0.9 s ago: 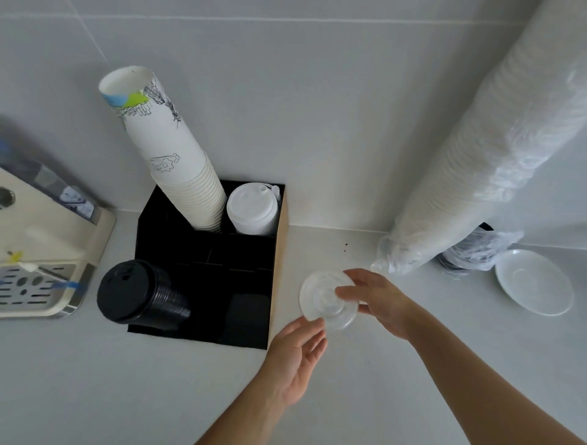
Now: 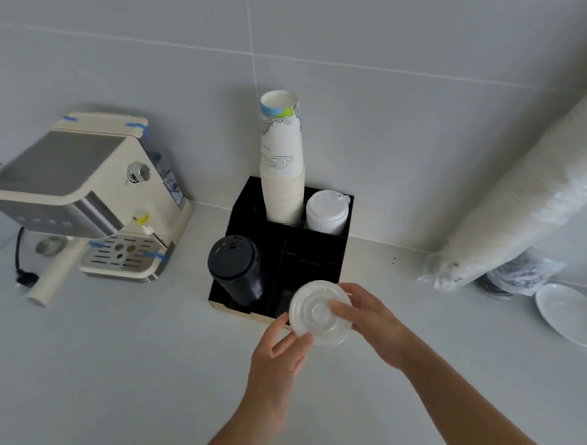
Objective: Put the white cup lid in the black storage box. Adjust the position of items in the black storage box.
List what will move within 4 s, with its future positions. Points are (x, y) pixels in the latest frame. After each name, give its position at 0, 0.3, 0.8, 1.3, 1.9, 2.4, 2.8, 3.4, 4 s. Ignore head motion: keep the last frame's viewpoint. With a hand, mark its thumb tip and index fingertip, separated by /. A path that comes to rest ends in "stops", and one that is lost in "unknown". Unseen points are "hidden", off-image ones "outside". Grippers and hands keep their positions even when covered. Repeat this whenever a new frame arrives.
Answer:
stack of translucent white cup lids: (320, 313) (297, 289) (296, 288) (301, 288) (304, 288) (307, 289) (311, 286) (309, 286) (293, 302)
left hand: (315, 338)/(298, 312) (296, 310)/(280, 297) (302, 301)/(285, 295) (301, 303)/(288, 291) (299, 307)/(278, 296) (304, 278)/(300, 288) (307, 275)/(303, 283) (297, 289)/(287, 293) (203, 279)/(209, 277)
right hand: (329, 304)/(325, 291) (299, 276)/(297, 270) (295, 271)/(291, 270) (308, 272)/(307, 262) (318, 281)/(320, 281) (339, 300)/(346, 282) (324, 298)/(331, 274) (326, 284)/(333, 270) (249, 251)/(255, 234)

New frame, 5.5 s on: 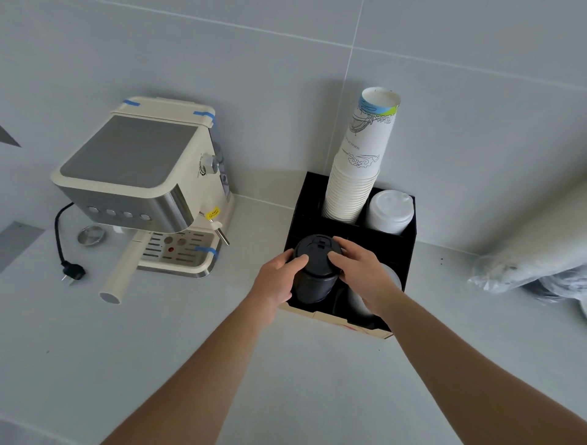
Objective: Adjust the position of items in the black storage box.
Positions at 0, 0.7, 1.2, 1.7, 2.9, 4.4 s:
stack of black cup lids: (316, 266) (316, 271) (324, 260) (321, 261) (339, 268) (339, 268)
left hand: (307, 257)/(302, 249) (302, 266)/(300, 261) (308, 246)/(303, 246) (303, 246)/(297, 244) (397, 212)/(388, 196) (385, 217)/(380, 207)
right hand: (327, 253)/(321, 240) (335, 265)/(330, 260) (341, 255)/(329, 248) (339, 252)/(343, 235) (417, 222)/(421, 210) (401, 216)/(404, 202)

